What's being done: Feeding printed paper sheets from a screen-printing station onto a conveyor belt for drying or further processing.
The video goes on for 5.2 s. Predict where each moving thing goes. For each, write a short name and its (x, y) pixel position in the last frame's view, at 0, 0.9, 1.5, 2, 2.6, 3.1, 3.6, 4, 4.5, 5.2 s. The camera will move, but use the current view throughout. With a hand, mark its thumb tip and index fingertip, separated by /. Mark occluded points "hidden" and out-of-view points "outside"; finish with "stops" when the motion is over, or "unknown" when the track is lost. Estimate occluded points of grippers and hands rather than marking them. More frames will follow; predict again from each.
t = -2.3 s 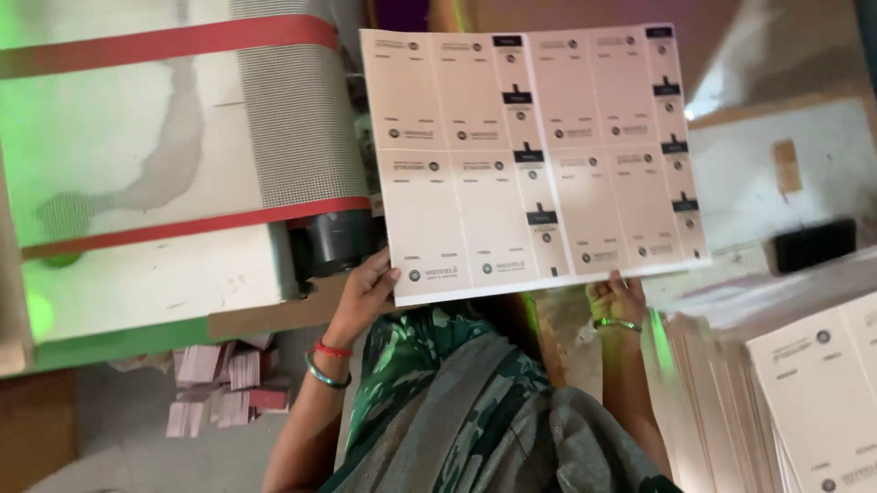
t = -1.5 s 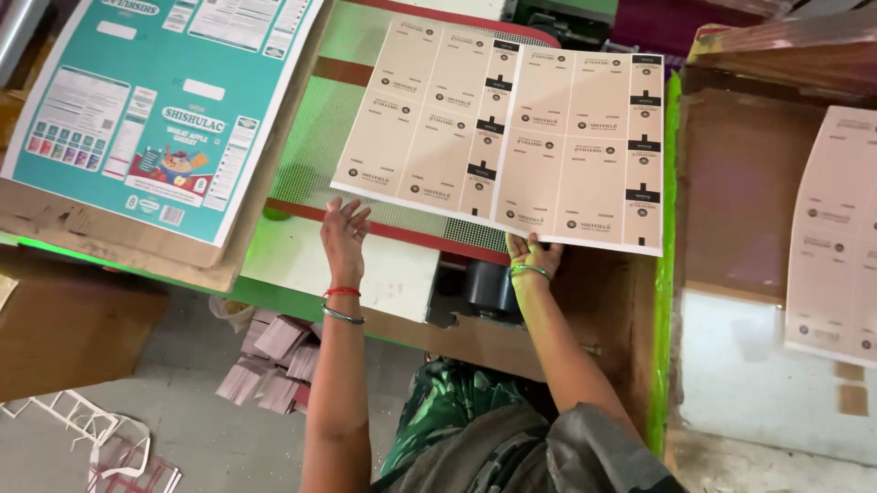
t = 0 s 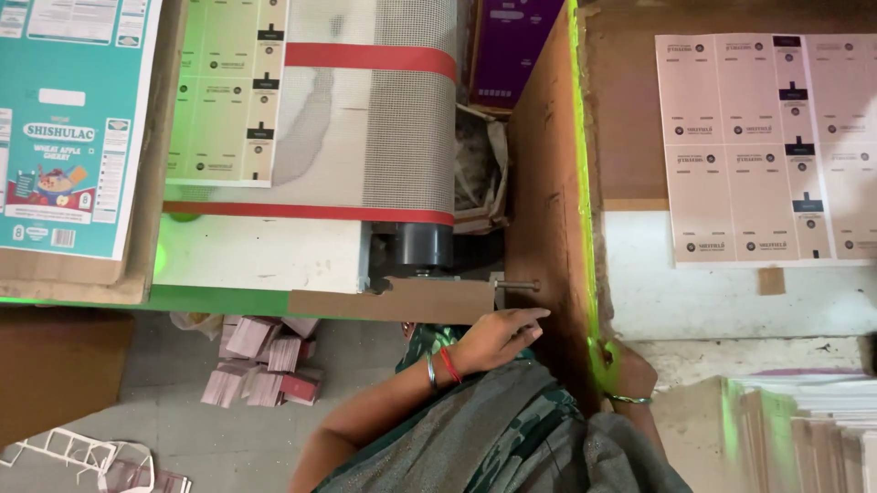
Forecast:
beige printed label sheet: (781, 148) (781, 148) (781, 148) (781, 148) (781, 148) (781, 148) (781, 148) (781, 148) (783, 163) (674, 156)
left hand: (537, 332)/(546, 309) (573, 357)/(565, 349) (574, 354)/(565, 350) (578, 355)/(567, 350) (579, 355)/(576, 350) (580, 357)/(576, 352) (582, 357)/(577, 351) (581, 353)/(577, 348) (562, 341)/(559, 337) (549, 256)/(550, 260)
right hand: (592, 341)/(606, 349) (575, 345)/(595, 356) (568, 350)/(591, 353) (576, 343)/(593, 351) (579, 336)/(592, 351) (579, 337)/(590, 351) (578, 337)/(588, 349) (639, 288)/(635, 294) (664, 248)/(658, 258) (571, 281)/(563, 284)

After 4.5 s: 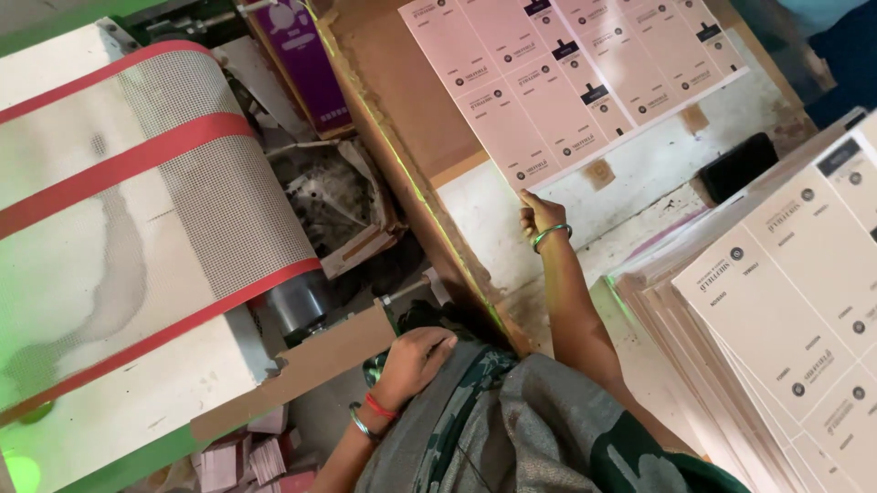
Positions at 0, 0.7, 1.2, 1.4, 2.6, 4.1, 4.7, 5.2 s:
beige printed label sheet: (578, 68) (470, 122) (357, 193) (294, 201) (24, 274) hidden hidden hidden
left hand: (452, 342)/(450, 338) (409, 267)/(415, 267) (296, 351)/(305, 343) (218, 366)/(230, 354) (279, 361)/(298, 344) outside outside unknown
right hand: (522, 193)/(522, 204) (446, 274)/(443, 279) (499, 224)/(500, 206) (446, 238)/(455, 204) (371, 334)/(375, 336) (395, 358)/(394, 349) (395, 360)/(394, 353) (387, 376)/(391, 370)

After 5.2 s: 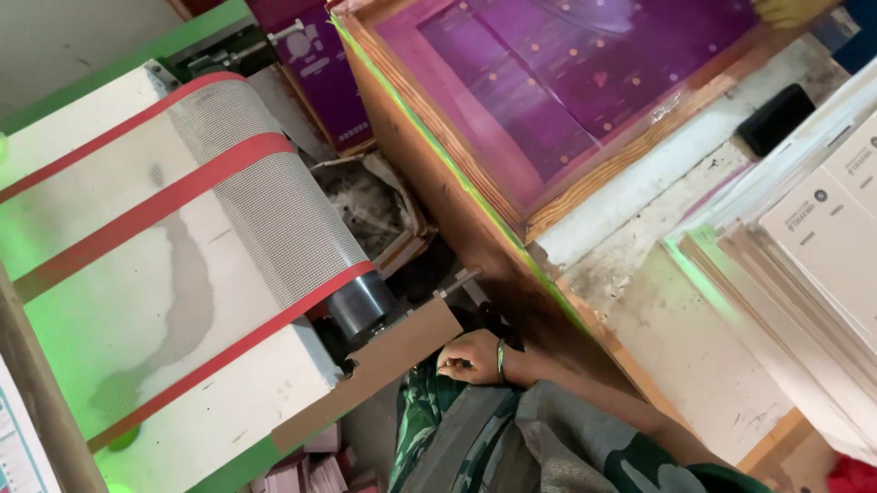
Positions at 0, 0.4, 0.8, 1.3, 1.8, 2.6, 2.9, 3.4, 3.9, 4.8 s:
beige printed label sheet: (543, 59) (543, 59) (543, 59) (543, 59) (543, 59) (563, 56) (524, 63) (434, 146) (406, 185) (267, 284)
right hand: (443, 370)/(445, 363) (447, 368)/(449, 361) (449, 361)/(449, 353) (449, 353)/(452, 345) (460, 342)/(460, 334) (547, 174)/(550, 183) (506, 187)/(510, 194) (439, 293)/(439, 296) (533, 227)/(530, 223) (441, 296)/(441, 263)

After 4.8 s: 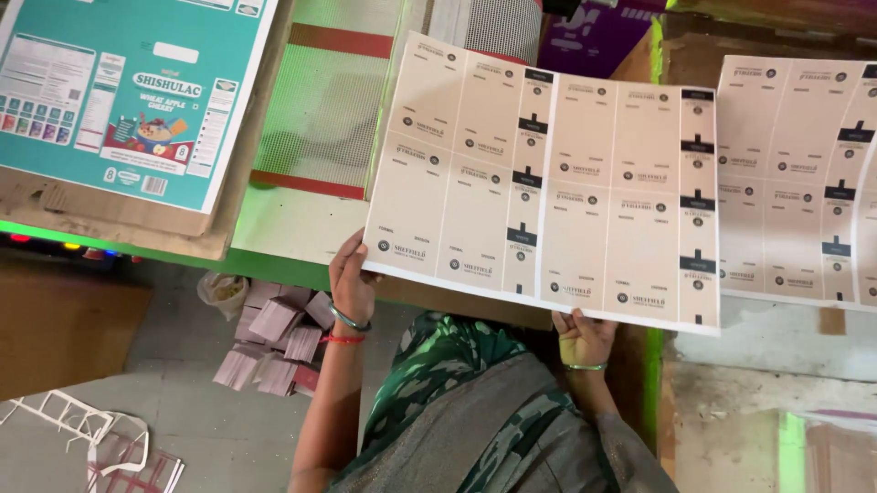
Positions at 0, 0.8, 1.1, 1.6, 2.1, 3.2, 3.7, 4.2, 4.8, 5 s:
beige printed label sheet: (545, 185) (468, 106) (425, 80) (343, 77) (343, 77) hidden hidden hidden hidden hidden
left hand: (360, 247)/(372, 230) (319, 191)/(314, 174) (328, 209)/(321, 193) (412, 269)/(420, 259) (533, 325)/(542, 316) (580, 347)/(587, 340) (582, 350)/(587, 344) stops
right hand: (576, 313)/(599, 291) (512, 215)/(537, 196) (447, 183)/(452, 183) (489, 285)/(486, 287) (558, 339)/(555, 337) (637, 396)/(640, 408) (642, 393)/(645, 409) (642, 395)/(645, 411) (636, 396)/(637, 413) (648, 394)/(645, 405)

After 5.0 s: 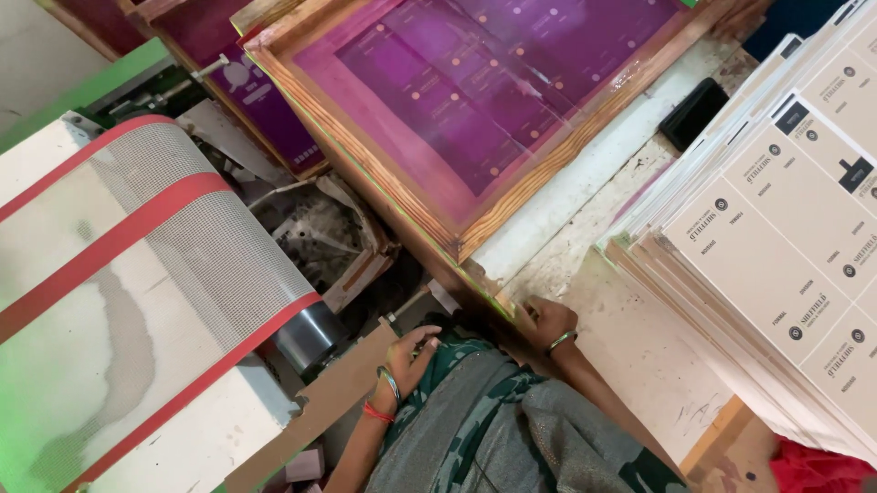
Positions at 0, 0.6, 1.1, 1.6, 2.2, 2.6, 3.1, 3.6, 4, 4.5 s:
beige printed label sheet: hidden (497, 61) (490, 51) (385, 163) (183, 333) (81, 324) (28, 342) outside stops
left hand: (435, 340)/(436, 328) (415, 345)/(415, 331) (410, 325)/(410, 308) (361, 321)/(362, 312) (185, 435)/(193, 412) (105, 460)/(119, 427) (143, 441)/(140, 418) (254, 427)/(261, 402) (380, 376)/(389, 361) (414, 370)/(422, 357)
right hand: (518, 307)/(527, 313) (499, 188)/(497, 193) (462, 175)/(474, 188) (435, 269)/(428, 270) (410, 266)/(414, 227) (318, 265)/(324, 224) (226, 307)/(231, 291) (366, 356)/(365, 353) (433, 341)/(434, 331) (515, 319)/(535, 320)

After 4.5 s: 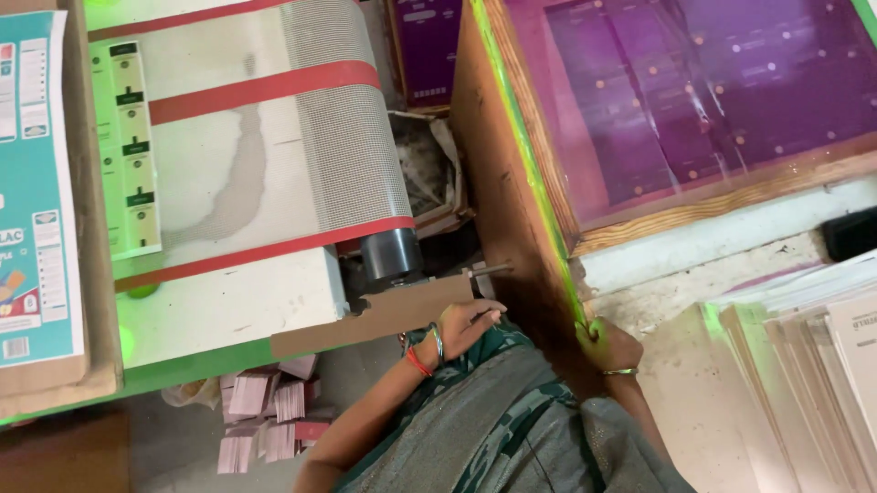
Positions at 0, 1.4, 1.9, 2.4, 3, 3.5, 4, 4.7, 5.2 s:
beige printed label sheet: hidden hidden hidden hidden (742, 87) (709, 85) (608, 143) (346, 158) (229, 117)
left hand: (494, 314)/(503, 309) (525, 308)/(529, 304) (528, 306)/(532, 301) (529, 301)/(534, 296) (502, 299)/(505, 291) (506, 253)/(509, 241) (434, 253)/(435, 243) (276, 307)/(267, 284) (260, 349)/(254, 325)
right hand: (578, 325)/(596, 336) (567, 327)/(581, 341) (564, 326)/(576, 336) (567, 321)/(579, 329) (626, 196)/(622, 207) (561, 203)/(567, 218) (604, 244)/(599, 230) (451, 227)/(471, 192) (316, 208)/(321, 199)

